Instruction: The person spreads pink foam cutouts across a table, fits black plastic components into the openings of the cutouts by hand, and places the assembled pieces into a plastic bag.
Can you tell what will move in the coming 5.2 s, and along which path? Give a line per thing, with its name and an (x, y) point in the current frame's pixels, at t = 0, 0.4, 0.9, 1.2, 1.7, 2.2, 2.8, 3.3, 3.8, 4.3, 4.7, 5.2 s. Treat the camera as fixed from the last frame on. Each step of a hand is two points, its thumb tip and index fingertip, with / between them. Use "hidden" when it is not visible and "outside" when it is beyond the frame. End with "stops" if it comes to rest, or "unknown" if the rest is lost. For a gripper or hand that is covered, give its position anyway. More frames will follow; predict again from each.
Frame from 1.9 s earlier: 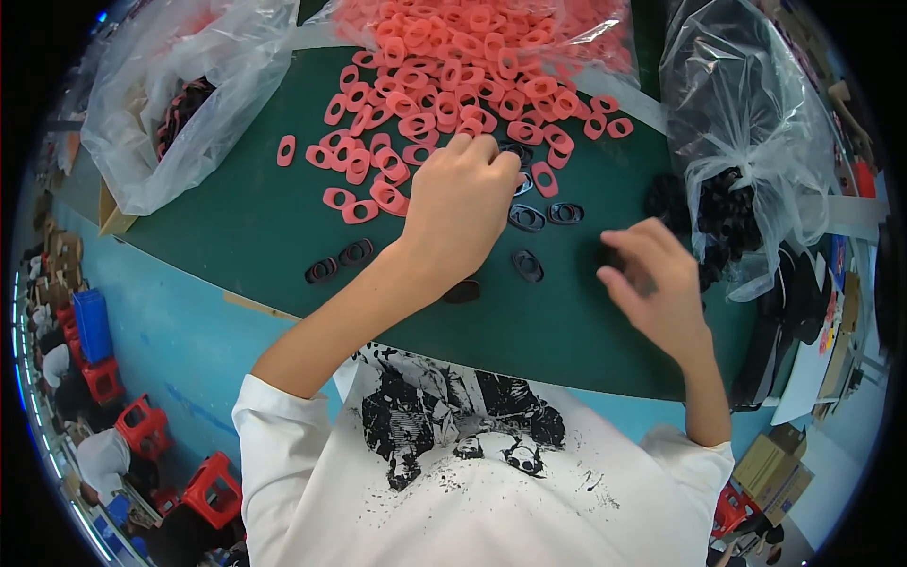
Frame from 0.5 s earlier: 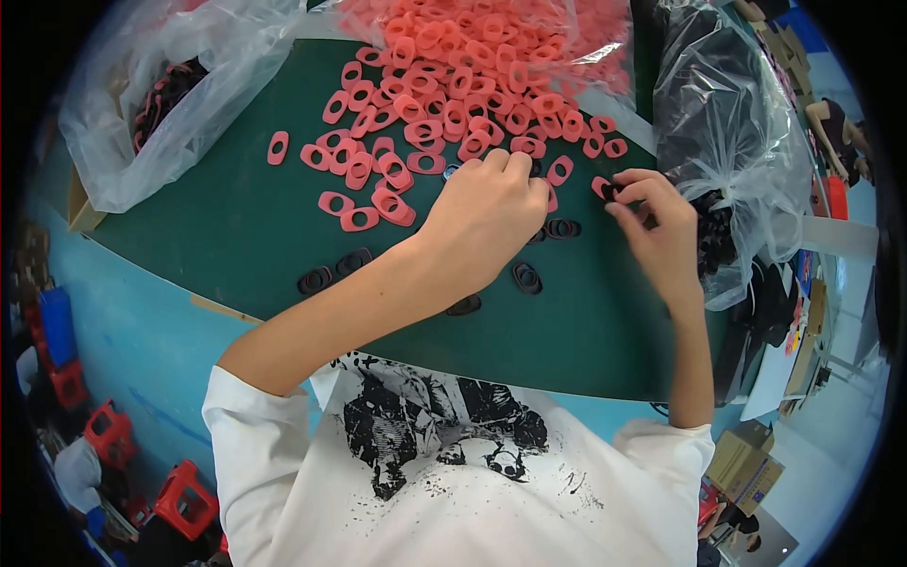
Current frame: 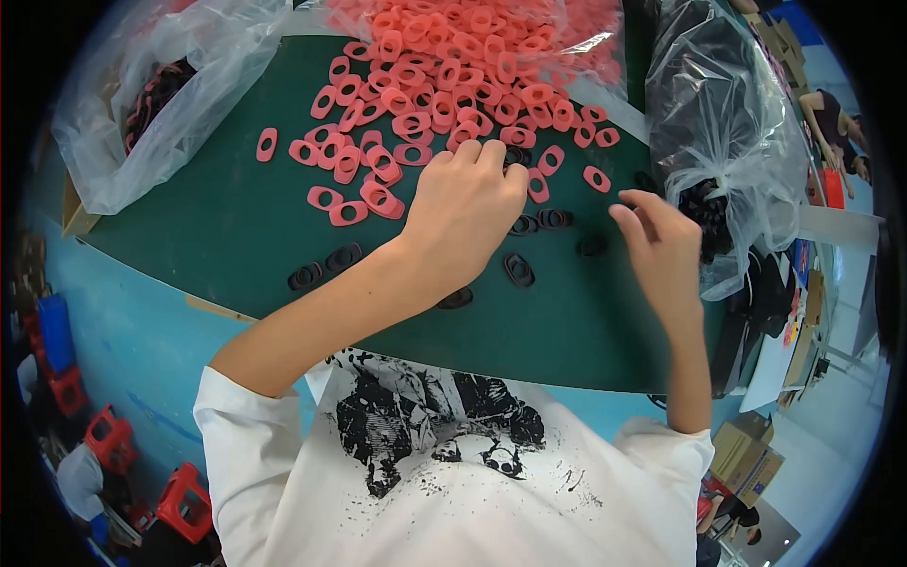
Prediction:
black oval plastic piece: hidden hidden hidden hidden (587, 206) (594, 232) stops
black oval plastic piece: hidden hidden hidden hidden hidden hidden (637, 209) (615, 210) (613, 186) (604, 155) (596, 131) (585, 138)
left hand: (478, 211)/(493, 193) (509, 206)/(505, 177) (643, 175)/(651, 166) (625, 181)/(639, 175) (627, 155)/(627, 153) (569, 137)/(577, 123) (545, 163)/(560, 146) (528, 178)/(543, 170) (529, 183)/(553, 167) (550, 192)/(568, 164) (545, 191)/(557, 172) (549, 203)/(560, 188)
right hand: (609, 225)/(618, 204) (609, 224)/(616, 198) (587, 187)/(584, 178) (574, 212)/(580, 198) (575, 220)/(585, 214) (582, 245)/(600, 218) (637, 221)/(642, 207) (609, 219)/(612, 193) (605, 201)/(610, 176) (598, 203)/(600, 165) (579, 145)/(604, 125) (576, 152)/(592, 130)

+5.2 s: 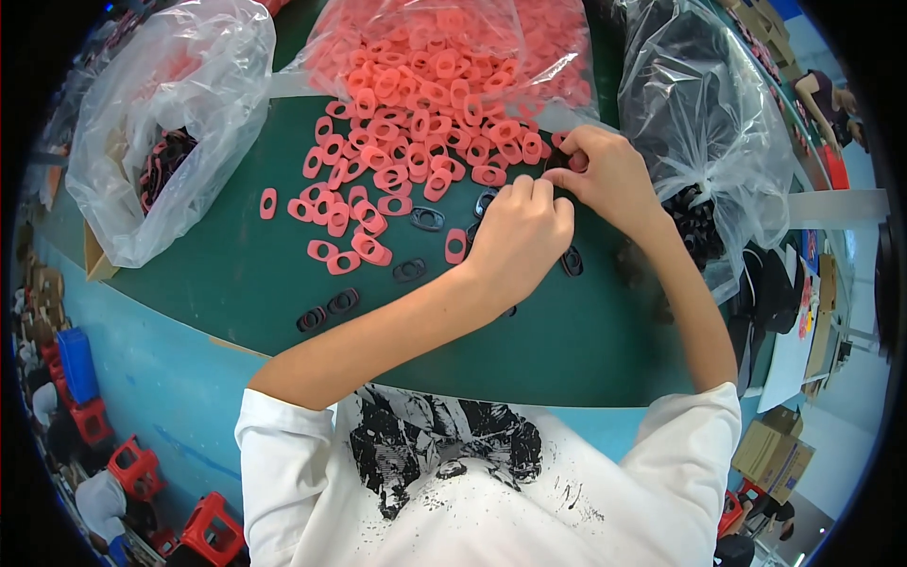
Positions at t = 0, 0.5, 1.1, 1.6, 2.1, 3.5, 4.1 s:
black oval plastic piece: hidden (624, 249) (603, 146) (564, 134) (557, 120) (563, 131) (563, 131)
left hand: (531, 227)/(539, 211) (521, 228)/(535, 216) (515, 235)/(527, 222) (524, 242)/(542, 215) (519, 227)/(535, 206) (310, 235)/(308, 216) (291, 244)/(289, 231)
right hand: (554, 172)/(567, 148) (626, 257)/(622, 241) (594, 161)/(601, 135) (559, 142)/(568, 128) (553, 129)/(565, 117) (407, 198)/(409, 192) (405, 198)/(419, 194)

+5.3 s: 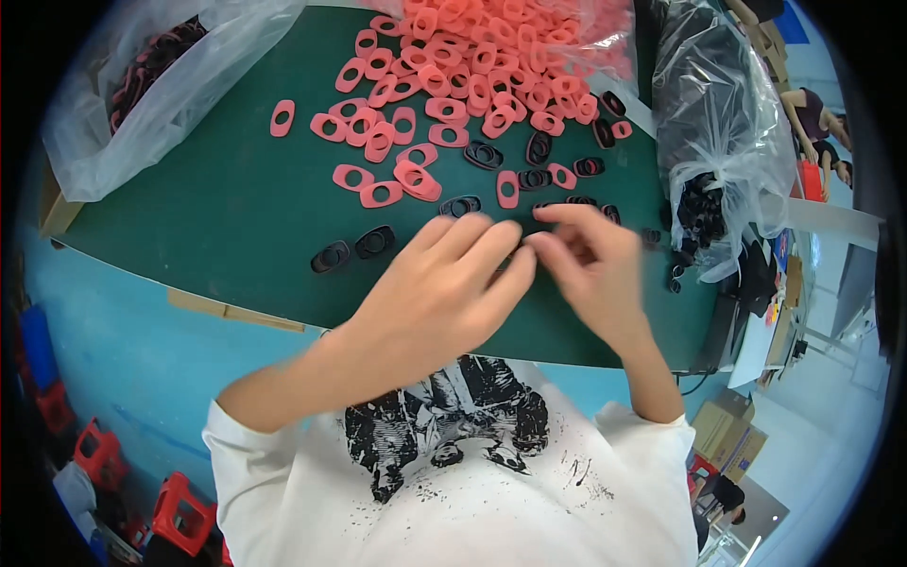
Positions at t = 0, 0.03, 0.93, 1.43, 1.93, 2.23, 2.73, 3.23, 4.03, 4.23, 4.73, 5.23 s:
handful of black plastic pieces: hidden hidden hidden hidden hidden hidden hidden hidden (240, 223) (214, 209) (225, 208) (245, 111)
left hand: (479, 292)/(520, 257) (484, 289)/(521, 258) (644, 268)/(659, 256) (670, 301)/(671, 288) (660, 294)/(662, 280) (647, 291)/(650, 280) (633, 283)/(631, 270) (637, 305)/(636, 298) (223, 190)/(261, 161) (215, 176)/(250, 143) (202, 163)/(258, 138) (258, 119)/(270, 109)
right hand: (538, 242)/(541, 230) (568, 236)/(571, 224) (633, 285)/(644, 268) (691, 340)/(690, 328) (692, 301)/(693, 290) (720, 238)/(724, 220) (529, 144)/(510, 141) (509, 146)/(497, 141) (477, 143)/(467, 129) (481, 145)/(473, 117) (471, 153)/(469, 124) (465, 153)/(473, 119)

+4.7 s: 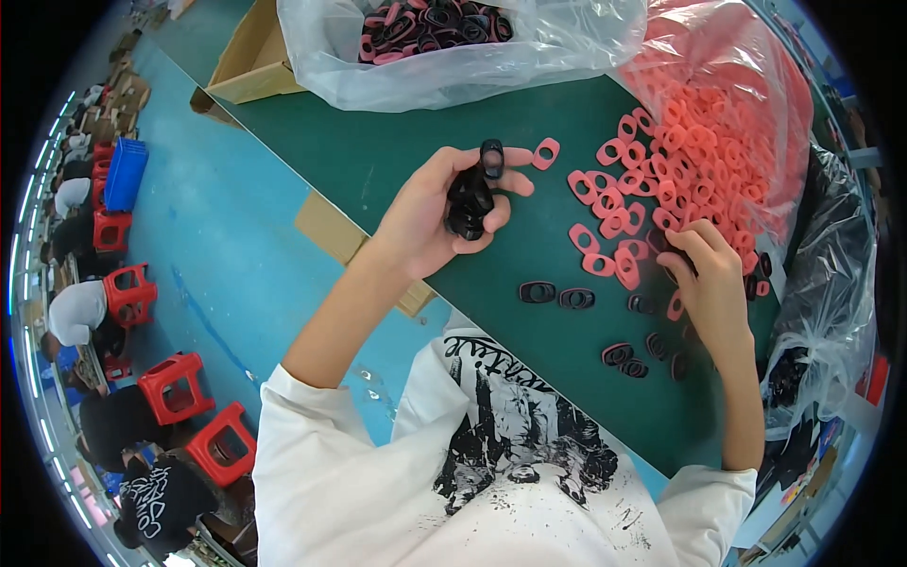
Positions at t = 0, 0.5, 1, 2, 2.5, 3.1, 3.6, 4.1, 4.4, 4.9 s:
handful of black plastic pieces: (469, 198) (517, 125) (539, 114) (559, 134) (554, 118) (566, 133) (522, 141) (526, 168) (528, 186) (520, 181)
pink foam cutout: (546, 153) (545, 153) (544, 150) (542, 158) (546, 156) (542, 159) (523, 175) hidden hidden hidden
left hand: (469, 149)/(524, 158) (529, 142)/(536, 136) (534, 133)/(542, 130) (538, 143)/(538, 133) (539, 147)/(541, 135) (541, 147)/(539, 132) (512, 171)/(507, 142) (528, 175)/(530, 174) (510, 185)/(511, 179) (522, 198)/(520, 173)
right hand: (665, 259)/(674, 238) (660, 257)/(679, 235) (710, 271)/(687, 239) (631, 311)/(626, 292) (655, 260)/(640, 239) (644, 255)/(643, 243) (652, 283)/(650, 251) (644, 299)/(652, 261) (629, 270)/(645, 238) (631, 274)/(638, 237)

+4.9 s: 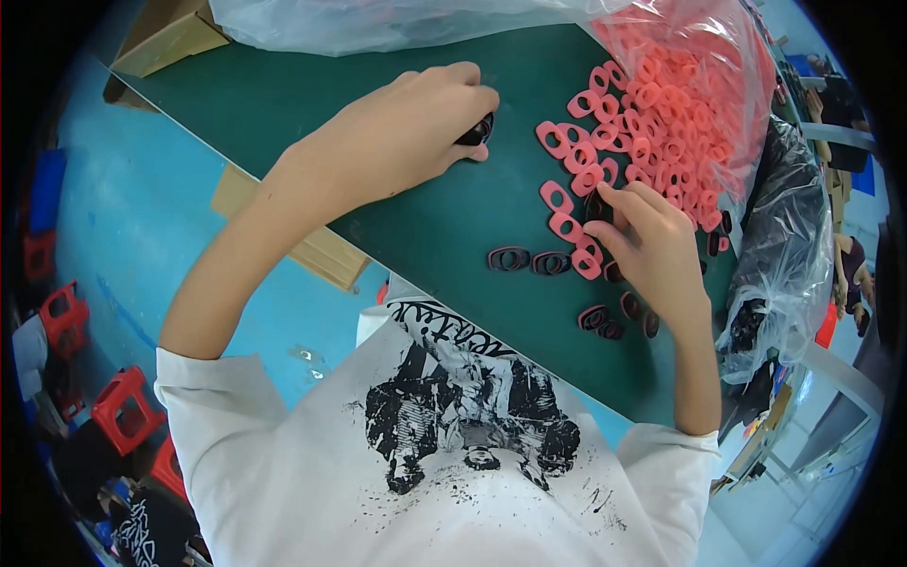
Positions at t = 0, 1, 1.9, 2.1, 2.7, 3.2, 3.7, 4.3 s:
handful of black plastic pieces: (475, 130) (472, 134) (394, 198) (429, 196) (557, 254) (590, 277) (480, 356) (518, 351)
black oval plastic piece: hidden hidden hidden hidden hidden (623, 259) (579, 238) (574, 239)
left hand: (477, 150)/(474, 122) (471, 152)/(485, 113) (450, 216)/(435, 198) (459, 115)/(464, 173) (601, 192)/(592, 256) (619, 263)/(640, 241) (487, 329)/(514, 309) (537, 334)/(555, 320)
right hand: (594, 231)/(602, 192) (611, 232)/(605, 190) (638, 249)/(641, 232) (584, 278)/(595, 258) (595, 283)/(613, 238) (622, 281)/(642, 243) (597, 261)/(588, 251) (589, 266)/(593, 257)

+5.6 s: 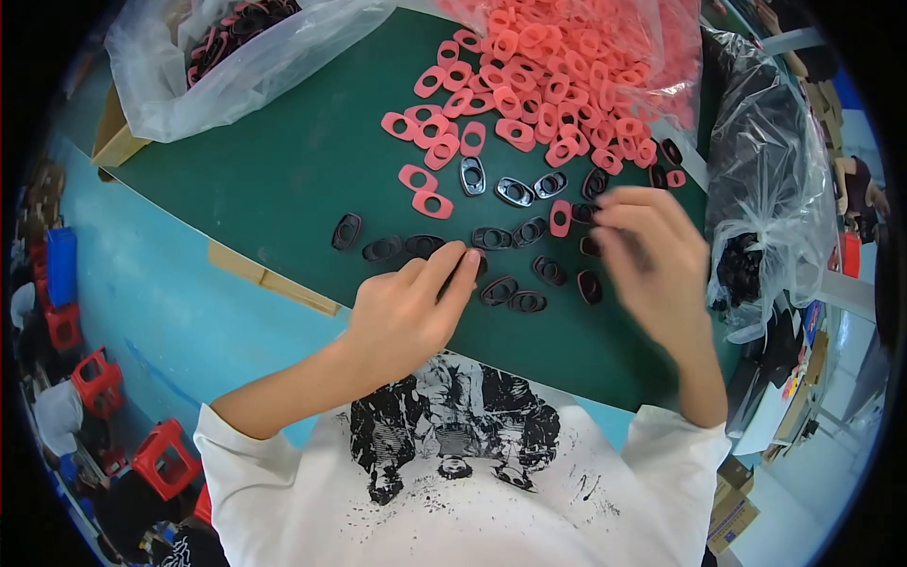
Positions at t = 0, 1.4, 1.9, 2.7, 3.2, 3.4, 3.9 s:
handful of black plastic pieces: hidden hidden hidden (436, 304) (528, 300) (545, 344) (507, 338)
left hand: (457, 289)/(465, 261) (441, 312)/(459, 282) (429, 308)/(452, 285) (433, 296)/(437, 280) (519, 282)/(554, 230) (527, 361)/(581, 275) (495, 324)/(523, 235)
right hand: (589, 240)/(597, 216) (571, 232)/(569, 221) (629, 217)/(631, 203) (622, 249)/(621, 234) (530, 346)/(556, 274) (559, 358)/(568, 331) (635, 271)/(646, 244)

